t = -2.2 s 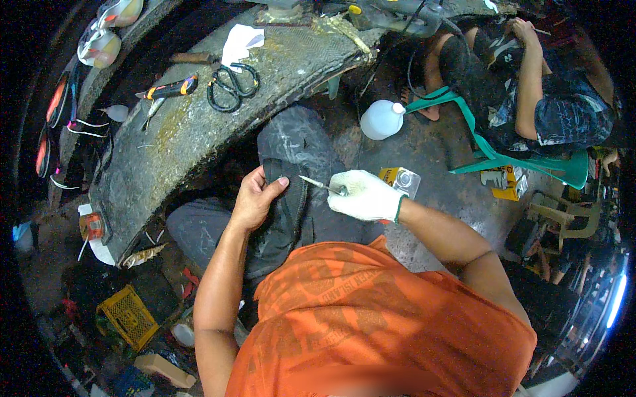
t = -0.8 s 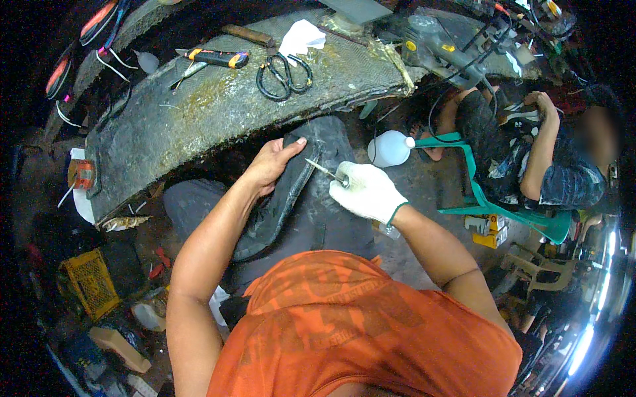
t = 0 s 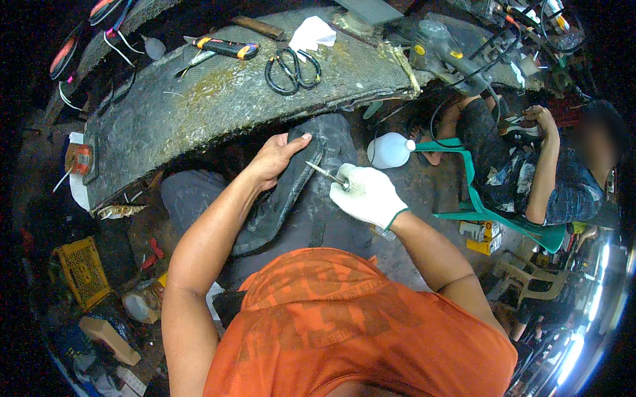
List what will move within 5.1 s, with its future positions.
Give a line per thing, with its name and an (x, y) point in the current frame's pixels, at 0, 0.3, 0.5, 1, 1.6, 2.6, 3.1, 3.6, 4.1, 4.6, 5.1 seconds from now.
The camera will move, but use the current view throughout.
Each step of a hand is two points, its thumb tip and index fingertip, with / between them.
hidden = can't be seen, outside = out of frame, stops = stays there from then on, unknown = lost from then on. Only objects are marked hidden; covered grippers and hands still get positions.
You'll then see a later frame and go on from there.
orange-handled awl: (338, 181) (338, 181) (342, 175) (346, 175) (339, 182) (330, 191) (331, 192) (319, 197) (319, 201) (319, 205) (317, 208)
left hand: (310, 135)/(314, 144) (310, 138)/(314, 145) (311, 141)/(315, 145) (297, 159)/(301, 157) (296, 155)/(299, 153) (297, 152)/(301, 151) (290, 149)/(297, 151) (293, 146)/(296, 146) (297, 145)/(300, 145) stops
right hand: (335, 189)/(345, 184) (335, 189)/(345, 184) (335, 183)/(346, 180) (332, 188)/(341, 189) (329, 191)/(342, 188) (326, 199)/(338, 194) (330, 199)/(337, 192) (313, 205)/(325, 200) (314, 208)/(325, 203) (313, 211)/(324, 205) (314, 215)/(324, 209)

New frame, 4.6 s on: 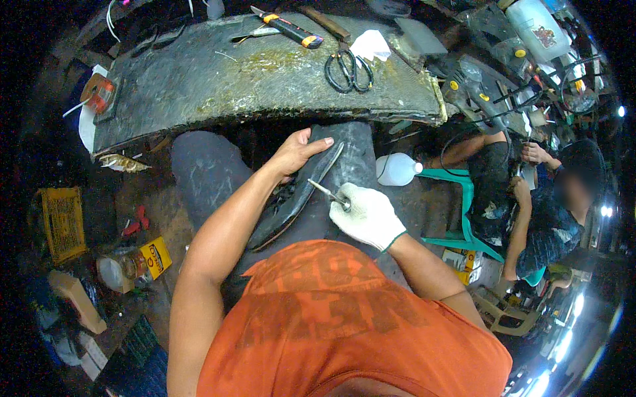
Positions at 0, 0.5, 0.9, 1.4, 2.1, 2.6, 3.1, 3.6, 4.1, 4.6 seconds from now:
orange-handled awl: (340, 201) (338, 204) (337, 204) (337, 208) (336, 213) (335, 217) (331, 221) (337, 207) (343, 194) (339, 200)
right hand: (333, 206)/(343, 203) (334, 210)/(343, 207) (336, 211)/(345, 208) (336, 214)/(344, 210) (331, 219)/(341, 215) (329, 223)/(338, 217) (324, 226)/(335, 221) (330, 215)/(341, 211) (338, 201)/(352, 197) (337, 206)/(353, 201)

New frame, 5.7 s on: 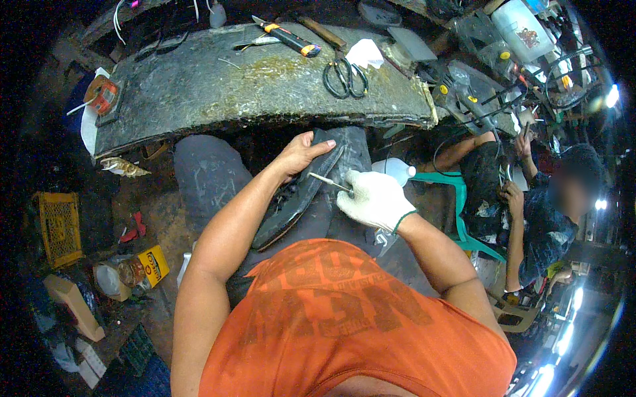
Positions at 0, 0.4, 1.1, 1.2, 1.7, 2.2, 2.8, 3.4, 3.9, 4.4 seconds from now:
orange-handled awl: (344, 189) (349, 176) (333, 191) (331, 196) (327, 199) (324, 192) (316, 205) (316, 209) (343, 202) (348, 192)
left hand: (335, 144)/(331, 147) (332, 139)/(328, 146) (329, 137)/(329, 146) (329, 137)/(329, 146) (325, 135)/(326, 144) (323, 131)/(326, 144) (325, 133)/(326, 144) (326, 132)/(327, 143) (335, 136)/(324, 139) (337, 136)/(320, 137)
right hand: (343, 195)/(357, 193) (346, 182)/(357, 181) (329, 198)/(340, 196) (325, 202)/(334, 198) (320, 206)/(329, 203) (312, 201)/(320, 200) (307, 212)/(315, 210) (307, 216)/(315, 213) (337, 209)/(350, 206) (344, 199)/(356, 195)

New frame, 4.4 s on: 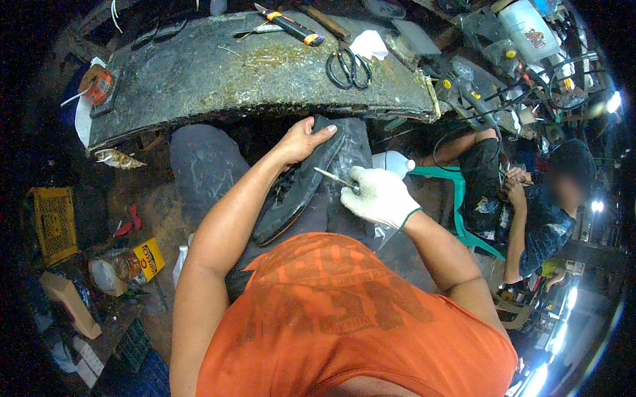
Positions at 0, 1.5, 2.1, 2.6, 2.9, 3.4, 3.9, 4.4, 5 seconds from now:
black shoe with pale sole: (297, 185) (298, 183) (283, 177) (284, 178) (283, 178) (280, 178) (287, 178) stops
orange-handled awl: (349, 185) (351, 173) (396, 145) (404, 140) (397, 147) (398, 136) stops
left hand: (338, 128)/(320, 128) (336, 130)/(312, 123) (305, 120)/(308, 131) (305, 122)/(310, 133) (304, 123)/(308, 133) (301, 123)/(304, 132) (311, 124)/(312, 132) stops
right hand: (345, 191)/(357, 187) (345, 183)/(356, 181) (413, 127)/(404, 131) (420, 119)/(421, 123) (412, 130)/(412, 129) (412, 119)/(411, 123) (410, 120)/(410, 123) stops

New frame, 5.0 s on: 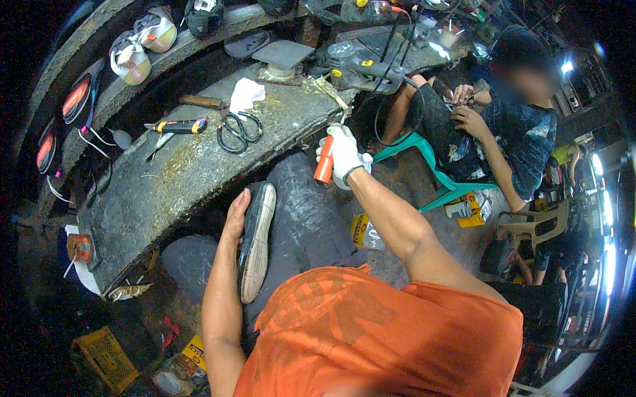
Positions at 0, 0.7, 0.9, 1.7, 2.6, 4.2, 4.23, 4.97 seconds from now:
orange-handled awl: (328, 151) (326, 154) (327, 154) (329, 149) (328, 155) (285, 247) stops
left hand: (247, 188)/(256, 190) (247, 189)/(258, 192) (246, 190)/(259, 193) (245, 192)/(257, 193) (240, 195)/(243, 196) (247, 214)/(238, 226) stops
right hand: (329, 130)/(330, 129) (327, 133)/(329, 129) (326, 136)/(328, 130) (330, 127)/(332, 128) (327, 132)/(328, 135) (281, 266)/(288, 242) stops

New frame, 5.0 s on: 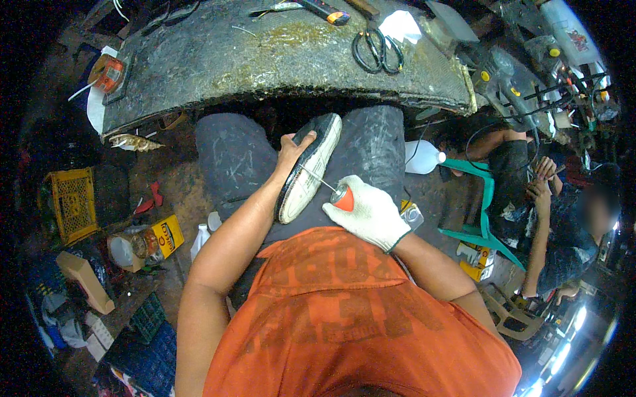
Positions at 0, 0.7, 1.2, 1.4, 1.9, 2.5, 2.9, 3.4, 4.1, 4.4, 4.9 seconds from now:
black shoe with pale sole: (308, 169) (310, 167) (321, 172) (323, 173) (323, 173) (323, 171) (312, 166) (313, 166) (312, 166) (312, 166) (319, 166)
orange-handled awl: (339, 194) (346, 195) (368, 198) (369, 204) (369, 203) (353, 210) (348, 183) (343, 184) (336, 191) (333, 198) (344, 202)
left hand: (315, 131)/(293, 136) (319, 130)/(291, 122) (332, 137)/(304, 125) (335, 138)/(306, 124) (336, 138)/(307, 124) (333, 133)/(306, 125) (325, 123)/(307, 138) (325, 125)/(308, 139) (326, 124)/(308, 138) (325, 126)/(304, 136) (330, 131)/(304, 129)
right hand: (327, 206)/(345, 187) (335, 210)/(352, 186) (357, 213)/(375, 190) (360, 217)/(376, 192) (361, 217)/(377, 191) (347, 225)/(362, 201) (336, 197)/(354, 174) (332, 199)/(347, 176) (326, 204)/(341, 182) (328, 209)/(342, 189) (339, 216)/(355, 198)

